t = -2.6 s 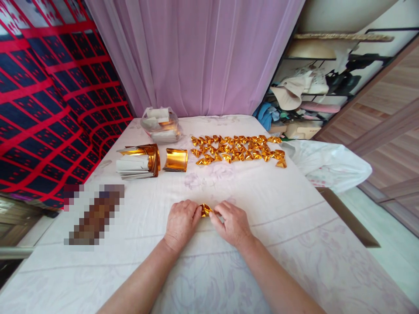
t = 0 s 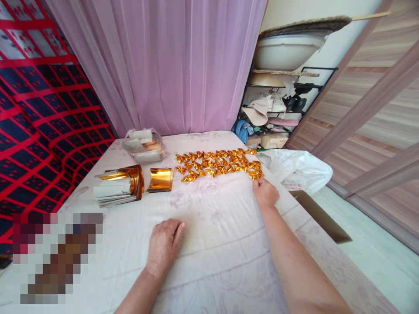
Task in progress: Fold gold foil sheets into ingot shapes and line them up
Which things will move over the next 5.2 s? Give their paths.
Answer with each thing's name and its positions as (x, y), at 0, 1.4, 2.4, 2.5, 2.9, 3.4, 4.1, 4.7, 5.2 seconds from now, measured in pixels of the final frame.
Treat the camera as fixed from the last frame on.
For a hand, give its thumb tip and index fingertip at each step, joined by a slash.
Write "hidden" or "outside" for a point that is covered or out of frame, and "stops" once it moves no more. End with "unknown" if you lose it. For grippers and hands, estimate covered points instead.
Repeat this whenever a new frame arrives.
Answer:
gold foil sheet with white back: (160, 179) (160, 179) (160, 184) (160, 185) (190, 201) (196, 207) (191, 207) (192, 218) (188, 223)
left hand: (183, 223)/(182, 229) (183, 223)/(183, 231) (157, 212)/(162, 222) (156, 213)/(162, 222) (152, 214)/(159, 213) (181, 230)/(184, 224) (176, 228)/(177, 207) (177, 231)/(183, 226) (181, 236)/(186, 230)
right hand: (257, 181)/(257, 184) (243, 186)/(244, 194) (172, 196)/(171, 200) (175, 195)/(175, 197) (202, 198)/(203, 200) (206, 193)/(206, 196) (207, 194)/(205, 194) (208, 197)/(205, 194) (207, 239)/(190, 223)

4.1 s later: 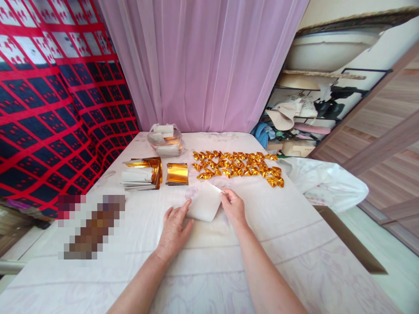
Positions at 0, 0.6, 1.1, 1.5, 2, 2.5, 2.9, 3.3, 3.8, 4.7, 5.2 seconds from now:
gold foil sheet with white back: (205, 202) (206, 213) (203, 217) (203, 220) (203, 224) stops
left hand: (189, 221)/(191, 201) (191, 223)/(196, 219) (194, 228)/(199, 223) (191, 235)/(196, 232) (195, 220)/(193, 204) (197, 219)/(195, 209) (195, 217)/(195, 215) stops
right hand: (221, 193)/(219, 193) (222, 196)/(219, 192) (218, 236)/(203, 217) (217, 232)/(207, 230) (214, 221)/(215, 226) (214, 218)/(212, 211) (214, 218)/(212, 213) (215, 216)/(211, 213) (214, 215)/(210, 215) (216, 213)/(213, 218) (216, 213)/(214, 218)

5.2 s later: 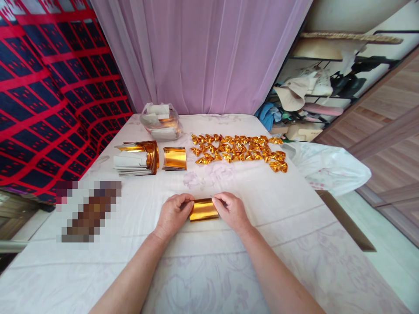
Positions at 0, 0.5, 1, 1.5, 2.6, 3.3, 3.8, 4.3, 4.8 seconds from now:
left hand: (190, 203)/(193, 202) (191, 202)/(194, 203) (191, 204)/(194, 205) (192, 205)/(195, 206) (192, 205)/(198, 204) (193, 206)/(198, 206) (198, 211)/(198, 206) (198, 213)/(198, 206) (199, 214)/(198, 205)
right hand: (215, 198)/(212, 203) (216, 198)/(213, 204) (216, 199)/(214, 204) (216, 200)/(215, 205) (217, 201)/(217, 206) (217, 202)/(210, 203) (212, 204)/(210, 204) (209, 206)/(211, 205) (209, 215)/(211, 205)

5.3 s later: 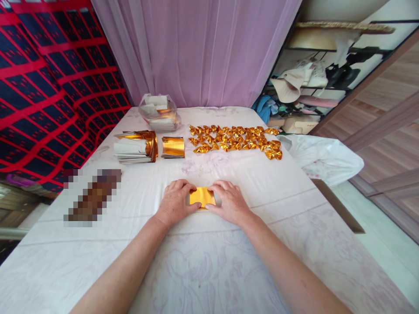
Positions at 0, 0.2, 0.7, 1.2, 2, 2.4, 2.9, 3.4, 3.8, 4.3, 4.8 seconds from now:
left hand: (198, 204)/(195, 191) (198, 205)/(195, 191) (198, 205)/(196, 191) (203, 204)/(196, 191) (191, 209)/(196, 192) (191, 208)/(196, 190) (191, 208)/(196, 190) (191, 208)/(196, 190) (190, 209)/(196, 190) (190, 192)/(190, 195) (189, 193)/(191, 194)
right hand: (207, 206)/(208, 191) (207, 206)/(208, 191) (208, 208)/(208, 192) (213, 208)/(207, 191) (217, 207)/(207, 192) (211, 205)/(205, 191) (208, 234)/(203, 209) (217, 193)/(214, 187) (211, 191)/(210, 192) (208, 192)/(205, 188) (210, 190)/(207, 195)

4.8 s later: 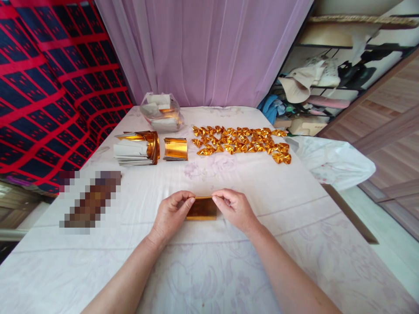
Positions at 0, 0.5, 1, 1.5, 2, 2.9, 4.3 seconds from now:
right hand: (215, 197)/(211, 202) (213, 197)/(210, 201) (213, 197)/(215, 202) (212, 197)/(203, 199) (221, 209)/(208, 213) (202, 235)/(193, 225) (202, 222)/(201, 206)

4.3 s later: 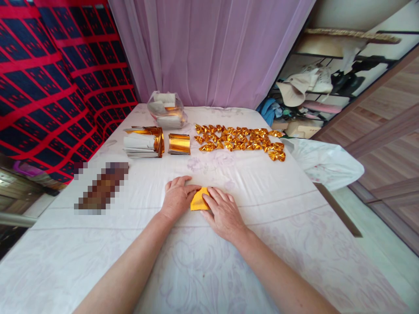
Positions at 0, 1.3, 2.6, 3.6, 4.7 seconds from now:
left hand: (195, 190)/(200, 188) (193, 208)/(194, 196) (193, 203)/(193, 195) (193, 201)/(196, 191) (196, 204)/(198, 191)
right hand: (203, 210)/(202, 195) (207, 207)/(203, 197) (219, 209)/(205, 198) (219, 210)/(205, 197) (206, 218)/(200, 199)

